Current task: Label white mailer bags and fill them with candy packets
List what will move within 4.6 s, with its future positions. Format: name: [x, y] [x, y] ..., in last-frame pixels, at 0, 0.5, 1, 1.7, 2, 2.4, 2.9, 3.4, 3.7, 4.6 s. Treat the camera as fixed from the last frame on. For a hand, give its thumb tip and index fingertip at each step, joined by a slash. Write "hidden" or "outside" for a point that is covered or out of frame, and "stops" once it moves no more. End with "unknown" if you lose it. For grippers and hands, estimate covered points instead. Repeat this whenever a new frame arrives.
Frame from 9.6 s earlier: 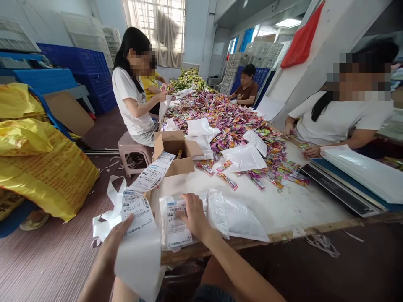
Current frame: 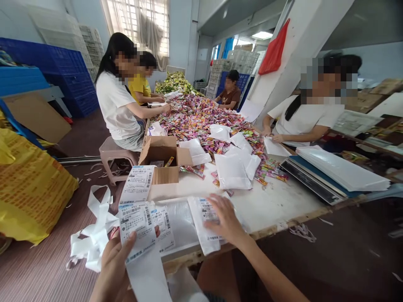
strip of shipping labels: [137, 222] [138, 217] [131, 214] [121, 232] [118, 219] [119, 217] [117, 221] [116, 220] [117, 223] [119, 223]
white padded mailer bag: [232, 171] [224, 180] [213, 196] [186, 233] [182, 236] [182, 234] [180, 235] [180, 234] [180, 234] [176, 233]
printed shipping label: [209, 215] [210, 230] stops
left hand: [144, 230]/[147, 222] [138, 230]/[145, 224] [126, 230]/[135, 224] [113, 245]/[125, 232] [113, 229]/[125, 218] [112, 227]/[122, 216] [112, 227]/[121, 216] [110, 229]/[120, 217] [111, 229]/[121, 219] [114, 229]/[124, 218]

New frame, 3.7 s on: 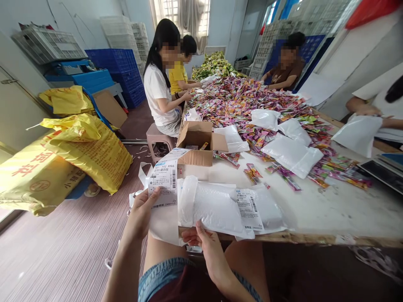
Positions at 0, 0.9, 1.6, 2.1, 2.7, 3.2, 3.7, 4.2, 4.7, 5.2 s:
strip of shipping labels: [164, 185] [165, 185] [166, 184] [167, 185] [175, 188] [178, 187] [180, 185] [180, 188] stops
left hand: [160, 187]/[166, 183] [162, 188]/[168, 183] [163, 188]/[168, 184] [165, 189]/[170, 185] [172, 193]/[176, 190] [176, 192]/[181, 190] [179, 190]/[183, 188] [178, 192]/[182, 190] stops
right hand: [198, 219]/[184, 235] [195, 221]/[181, 239] [196, 222]/[182, 233] [239, 227]/[233, 234] [246, 214]/[241, 198] [244, 213]/[242, 197] stops

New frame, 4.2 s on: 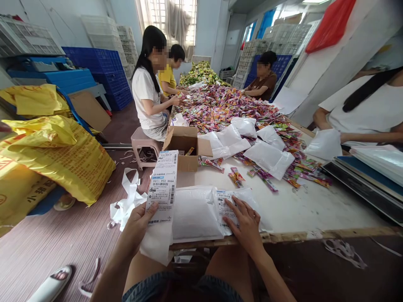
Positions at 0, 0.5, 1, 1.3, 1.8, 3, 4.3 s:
strip of shipping labels: [162, 197] [161, 198] [161, 200] [161, 201] [162, 200] [161, 200] [169, 207]
left hand: [159, 202]/[165, 198] [158, 203]/[164, 200] [158, 204]/[165, 200] [158, 204]/[165, 200] [158, 205]/[165, 199] [159, 204]/[166, 200] [164, 206]/[175, 207]
right hand: [227, 215]/[226, 201] [227, 215]/[226, 201] [227, 215]/[226, 201] [226, 216]/[226, 202] [226, 217]/[227, 202] [226, 216]/[226, 202] [175, 225]/[174, 208]

